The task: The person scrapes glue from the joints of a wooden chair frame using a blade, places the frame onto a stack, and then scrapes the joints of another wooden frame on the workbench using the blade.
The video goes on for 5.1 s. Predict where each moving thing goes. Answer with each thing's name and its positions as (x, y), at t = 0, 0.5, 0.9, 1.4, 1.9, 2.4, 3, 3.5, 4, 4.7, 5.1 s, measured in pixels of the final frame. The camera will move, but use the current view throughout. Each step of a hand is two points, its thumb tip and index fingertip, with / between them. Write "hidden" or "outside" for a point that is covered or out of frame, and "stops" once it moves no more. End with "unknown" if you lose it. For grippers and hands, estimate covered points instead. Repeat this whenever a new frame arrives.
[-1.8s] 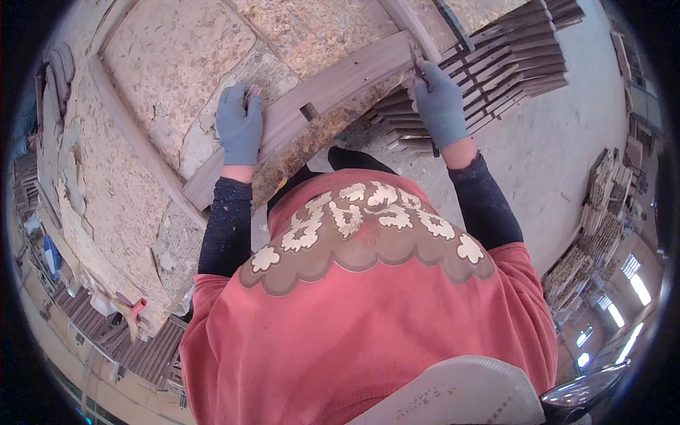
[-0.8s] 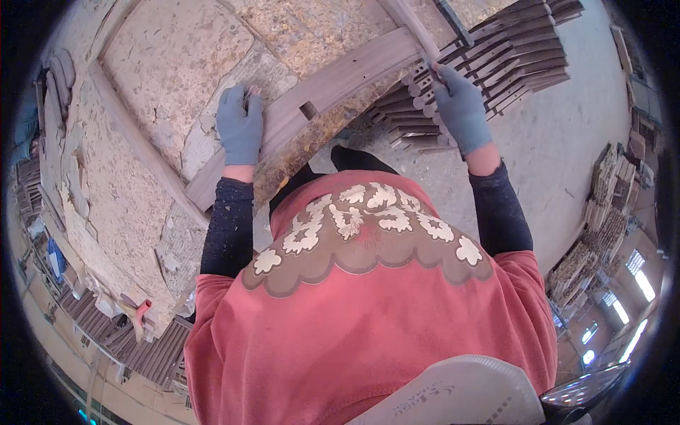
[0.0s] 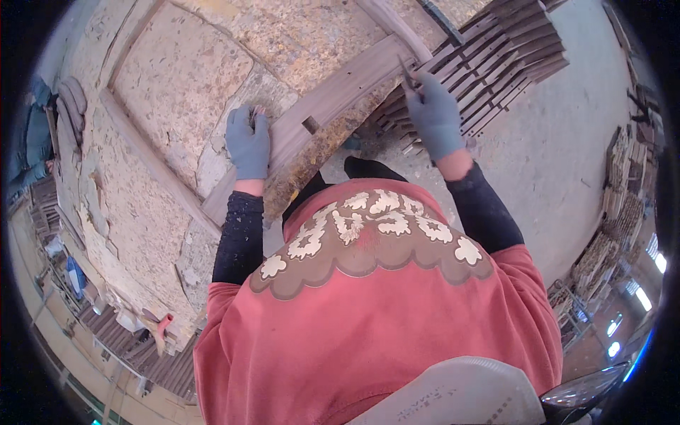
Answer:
wooden chair frame: (313, 109) (313, 109) (313, 109) (335, 92) (235, 80) outside outside (246, 195) (290, 162) (295, 143) (285, 153)
long metal scraping blade: (414, 96) (405, 102) (416, 95) (450, 120) (458, 113) (305, 136) outside (391, 27) (418, 38) (443, 60) (428, 58)
small folded piece of sandpaper: (255, 113) (252, 116) hidden hidden hidden hidden hidden hidden hidden hidden (282, 91)
left hand: (260, 113)/(253, 110) (258, 114)/(252, 110) (260, 114)/(254, 111) (348, 109)/(326, 73) (275, 107)/(216, 30) unknown
right hand: (411, 93)/(415, 79) (406, 87)/(414, 77) (410, 91)/(417, 82) (443, 115)/(453, 106) (449, 105)/(448, 94) (292, 148)/(273, 139) outside (371, 25)/(359, 15) (401, 38)/(392, 26) (439, 61)/(432, 48) (434, 60)/(414, 48)

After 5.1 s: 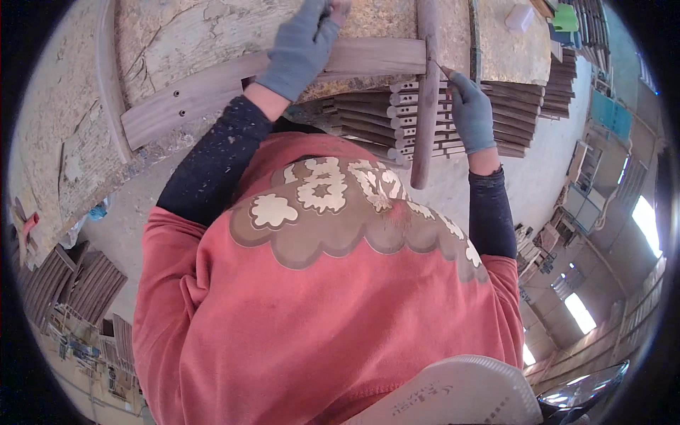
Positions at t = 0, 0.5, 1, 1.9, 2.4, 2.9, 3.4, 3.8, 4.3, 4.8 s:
long metal scraping blade: (455, 83) (451, 81) (448, 77) (450, 76) (448, 77) (451, 74) (453, 73) (457, 76) (460, 73) (433, 72)
small folded piece of sandpaper: (336, 8) (341, 24) (342, 24) (341, 24) (338, 23) (337, 21) (337, 19) (338, 19) (335, 16) (337, 26)
left hand: (338, 18)/(336, 1) (341, 31)/(338, 13) (341, 32)/(338, 12) (349, 27)/(340, 17) (342, 31)/(333, 10) (334, 26)/(336, 9) (336, 26)/(334, 4) (335, 27)/(333, 5) (334, 27)/(329, 3) (333, 34)/(333, 15)
right hand: (458, 87)/(450, 68) (453, 86)/(444, 69) (454, 87)/(442, 68) (458, 91)/(446, 73) (455, 91)/(443, 76) (463, 88)/(444, 69) (462, 83)/(446, 66) (462, 81)/(450, 66) (461, 75)/(454, 58) (427, 78)/(430, 59)

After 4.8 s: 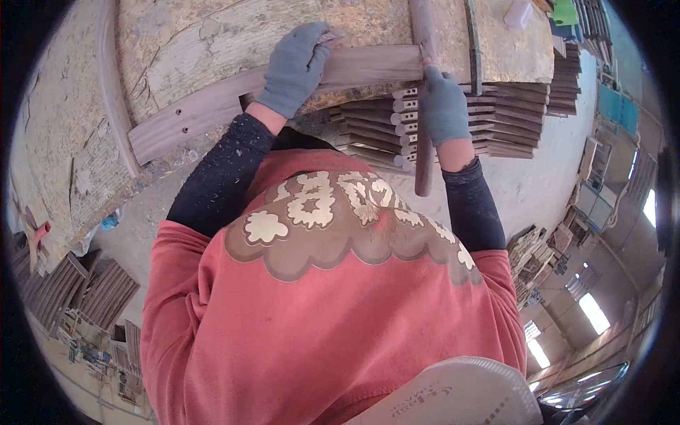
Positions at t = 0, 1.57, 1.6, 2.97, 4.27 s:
long metal scraping blade: (431, 76) (399, 110) (397, 110) (366, 96) (421, 116)
small folded piece of sandpaper: (329, 37) (324, 47) (323, 48) hidden (237, 35)
left hand: (326, 46)/(325, 27) (329, 47)/(333, 50) (327, 48)/(332, 53) (324, 63)/(323, 53) (249, 36)/(245, 31)
right hand: (426, 83)/(428, 63) (404, 103)/(399, 73) (402, 103)/(396, 71) (372, 95)/(362, 74) (420, 96)/(419, 87)

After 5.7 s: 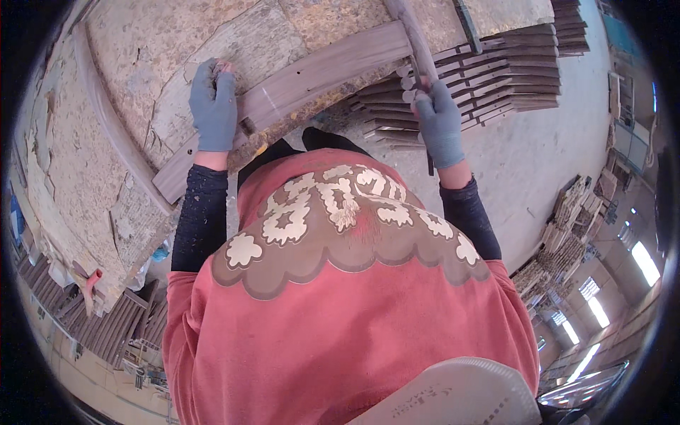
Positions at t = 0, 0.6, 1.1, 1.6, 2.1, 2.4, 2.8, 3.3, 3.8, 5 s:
long metal scraping blade: (422, 104) (403, 100) (410, 104) (404, 90) (440, 73) (427, 82) (310, 128) (203, 190) (197, 196) (195, 205)
left hand: (227, 68)/(224, 64) (227, 67)/(227, 64) (226, 68)/(224, 63) (226, 70)/(222, 64) (223, 70)/(219, 63) (249, 60)/(238, 50) (144, 103)/(142, 91) (132, 111)/(126, 98) stops
right hand: (420, 95)/(421, 85) (407, 82)/(410, 80) (410, 82)/(410, 78) (405, 66)/(402, 71) (438, 74)/(437, 64) (420, 84)/(408, 68) (307, 135)/(295, 121) (204, 192)/(187, 178) (200, 201)/(188, 186) (198, 208)/(181, 195)

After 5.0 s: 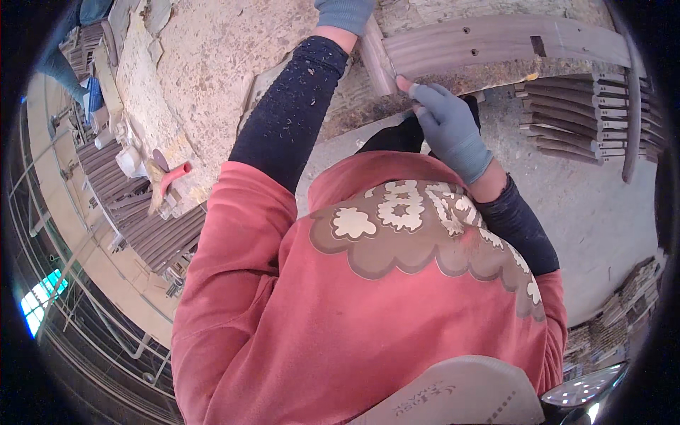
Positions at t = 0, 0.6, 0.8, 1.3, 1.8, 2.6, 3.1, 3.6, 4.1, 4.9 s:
long metal scraping blade: (421, 103) (427, 93) (425, 94) (429, 98) (437, 96) (416, 76) (439, 88) (449, 78) (443, 90) (444, 93)
small folded piece of sandpaper: hidden hidden hidden hidden hidden hidden hidden (354, 74) (361, 83) (328, 24)
left hand: outside outside outside outside outside outside outside (361, 27)/(373, 40) (370, 34)/(382, 49) outside
right hand: (421, 108)/(405, 82) (433, 100)/(415, 71) (430, 103)/(413, 73) (430, 100)/(415, 68) (435, 94)/(419, 67) (419, 94)/(412, 60) (445, 97)/(423, 71) (457, 84)/(431, 51) (450, 92)/(419, 56) (449, 94)/(424, 66)

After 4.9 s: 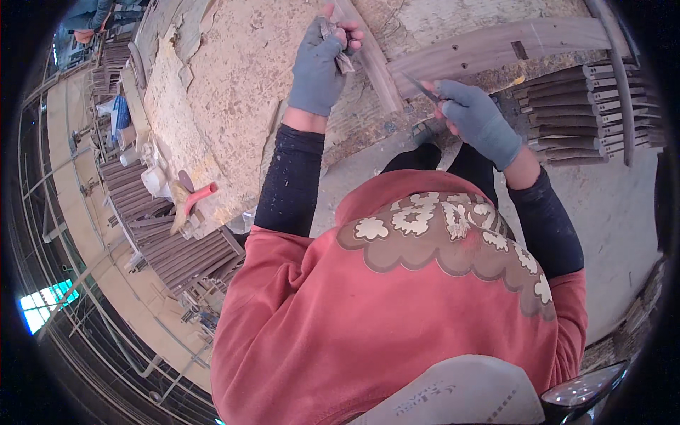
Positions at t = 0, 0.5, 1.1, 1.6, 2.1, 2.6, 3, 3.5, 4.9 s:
long metal scraping blade: (442, 105) (426, 105) (452, 97) (457, 91) (453, 89) (448, 92) (434, 98) (418, 107) (433, 111)
small folded piece of sandpaper: (341, 53) (341, 59) (350, 56) (353, 52) (365, 65) (368, 68) (370, 87) (372, 97) hidden
left hand: (336, 30)/(338, 10) (342, 40)/(348, 29) (360, 53)/(361, 57) (362, 53)/(370, 58) (368, 53)/(377, 53) (371, 56)/(382, 52) (368, 62)/(378, 69) (359, 64)/(377, 80) outside
right hand: (446, 105)/(424, 84) (431, 108)/(414, 95) (451, 97)/(435, 75) (455, 92)/(440, 66) (457, 90)/(440, 61) (450, 92)/(433, 66) (442, 100)/(421, 72) (425, 108)/(403, 83) (438, 117)/(425, 93)

